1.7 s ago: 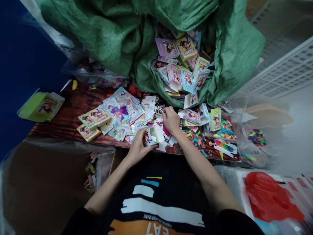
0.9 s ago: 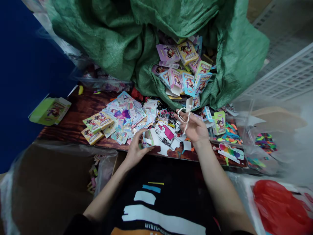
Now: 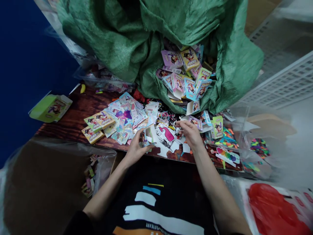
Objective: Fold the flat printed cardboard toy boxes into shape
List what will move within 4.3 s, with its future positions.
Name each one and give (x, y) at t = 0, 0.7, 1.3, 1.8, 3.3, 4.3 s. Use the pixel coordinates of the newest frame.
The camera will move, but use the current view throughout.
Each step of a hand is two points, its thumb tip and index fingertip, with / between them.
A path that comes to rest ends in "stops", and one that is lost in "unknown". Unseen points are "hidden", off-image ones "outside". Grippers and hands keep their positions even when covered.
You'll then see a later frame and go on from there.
light blue printed toy box: (147, 136) (145, 135) (145, 136) (146, 137) (151, 129) (147, 128)
left hand: (154, 144)/(147, 129) (150, 144)/(144, 128) (151, 144)/(144, 129) (153, 146)/(146, 130) (157, 134)/(153, 122) (153, 137)/(149, 122)
right hand: (180, 123)/(177, 123) (168, 118)/(166, 118) (170, 121)/(165, 120) (173, 125)/(169, 124) (164, 111)/(159, 108) (166, 106)/(164, 106)

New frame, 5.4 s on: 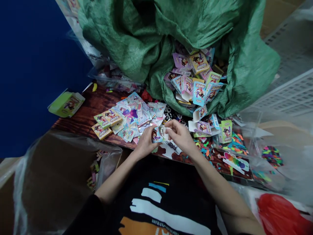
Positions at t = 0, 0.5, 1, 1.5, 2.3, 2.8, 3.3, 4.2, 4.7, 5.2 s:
light blue printed toy box: (159, 134) (157, 131) (160, 131) (162, 131) (169, 134) (178, 142) (176, 148) (179, 151) (176, 149) (166, 146)
left hand: (160, 142)/(158, 128) (156, 138)/(158, 124) (162, 140)/(158, 125) (164, 138)/(160, 125) (172, 142)/(165, 127) (173, 145)/(171, 131) (173, 148)/(171, 137) (175, 151)/(174, 135) (174, 150)/(176, 137) (162, 142)/(164, 133)
right hand: (167, 130)/(165, 129) (164, 128)/(158, 126) (169, 133)/(168, 133) (170, 136)/(166, 132) (176, 140)/(173, 133) (185, 136)/(184, 133) (181, 141)/(177, 139) (182, 141)/(183, 144) (183, 146)/(179, 143) (179, 145)/(174, 138)

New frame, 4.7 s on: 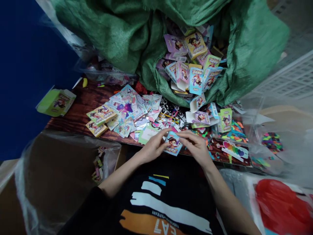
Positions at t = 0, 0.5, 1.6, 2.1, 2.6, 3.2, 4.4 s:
light blue printed toy box: (173, 143) (164, 140) (107, 98) stops
purple printed toy box: (201, 117) (201, 117) (199, 118) (190, 126) (170, 119) (143, 117) (156, 124)
left hand: (171, 144)/(173, 130) (158, 136)/(160, 126) (148, 126)/(148, 118) (168, 140)/(169, 128) (164, 126)/(168, 122) (149, 126)/(148, 119) (155, 135)/(159, 129)
right hand: (180, 139)/(176, 136) (176, 138)/(171, 131) (198, 123)/(198, 112) (187, 134)/(187, 116) (172, 120)/(170, 114) (172, 134)/(174, 129) (174, 134)/(171, 126)

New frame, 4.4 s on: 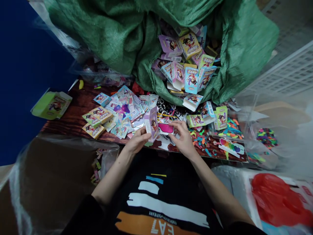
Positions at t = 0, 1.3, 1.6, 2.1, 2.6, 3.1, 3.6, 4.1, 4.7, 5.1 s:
purple printed toy box: (152, 123) (160, 119) (133, 115) (133, 137) (129, 134) (125, 132) (115, 126) (117, 129) (117, 132) (101, 130)
magenta and white shaped card: (166, 129) (172, 123) (161, 128) (141, 136) (136, 135) (133, 132) (126, 128) (126, 131) (127, 135) (114, 133)
pale green and white card: (146, 136) (146, 136) (146, 136) (146, 136) (148, 131) (147, 132) (147, 132) (147, 132) (144, 135) (155, 126)
left hand: (151, 134)/(155, 128) (164, 129)/(165, 121) (138, 129)/(140, 121) (137, 146)/(139, 136) (132, 141)/(136, 133) (129, 140)/(131, 133) (118, 134)/(121, 130) (119, 137)/(123, 132) (116, 142)/(123, 136) (101, 140)/(108, 132)
right hand: (170, 133)/(167, 125) (176, 120)/(176, 121) (163, 130)/(167, 129) (149, 135)/(150, 134) (156, 130)/(160, 131) (156, 121)/(154, 121) (124, 111)/(118, 101) (136, 108)/(135, 104) (153, 136)/(149, 129) (159, 127)/(159, 125)

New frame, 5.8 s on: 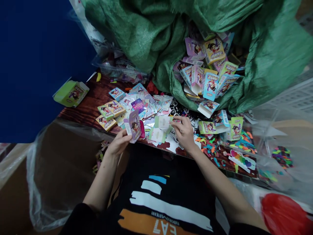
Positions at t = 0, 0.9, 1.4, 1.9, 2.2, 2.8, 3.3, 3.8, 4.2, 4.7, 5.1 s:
purple printed toy box: (133, 126) (177, 143) (171, 132) (167, 131) (167, 125) (171, 129) (170, 130) (170, 132) (171, 132) (176, 131) (178, 135)
magenta and white shaped card: (142, 129) (163, 134) (174, 137) (176, 134) (179, 125) (198, 123) (193, 129) (186, 128) hidden hidden hidden
left hand: (132, 136)/(137, 131) (172, 157)/(177, 138) (168, 146)/(172, 132) (168, 140)/(169, 137) (171, 135)/(171, 130) (170, 140)/(167, 125) (166, 137)/(168, 123) (167, 140)/(169, 125) (166, 138)/(169, 124) (169, 137)/(173, 123) (171, 140)/(178, 127)
right hand: (174, 125)/(167, 124) (177, 137)/(175, 136) (177, 135)/(179, 137) (183, 129)/(185, 129) (186, 124)/(189, 126) (202, 123)/(205, 117) (195, 127)/(191, 121) (190, 127)/(188, 121) (186, 130)/(182, 128) (186, 130)/(185, 133) (183, 135)/(179, 138)

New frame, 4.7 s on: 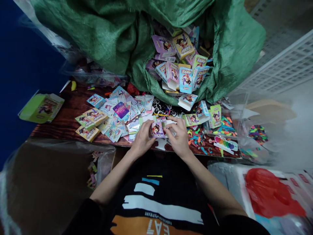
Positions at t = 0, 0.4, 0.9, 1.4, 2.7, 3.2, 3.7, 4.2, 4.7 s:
purple printed toy box: (157, 129) (162, 132) (160, 128) (160, 131) (159, 132) (159, 134) (157, 133) (154, 128) (143, 124)
small blue and orange plastic pieces: hidden hidden (199, 136) (193, 136) (192, 132) (175, 128) (173, 134) hidden hidden
left hand: (153, 136)/(155, 122) (157, 139)/(161, 125) (163, 138)/(159, 123) (162, 141)/(159, 126) (160, 142)/(158, 126) (158, 143)/(156, 129) (155, 141)/(155, 127) (157, 139)/(151, 126) (149, 132)/(141, 121)
right hand: (166, 127)/(165, 130) (166, 132)/(162, 135) (198, 137)/(194, 134) (194, 131)/(193, 131) (194, 133)/(196, 132) (175, 129)/(175, 127) (164, 132)/(159, 132) (176, 118)/(173, 123) (170, 114)/(170, 117)

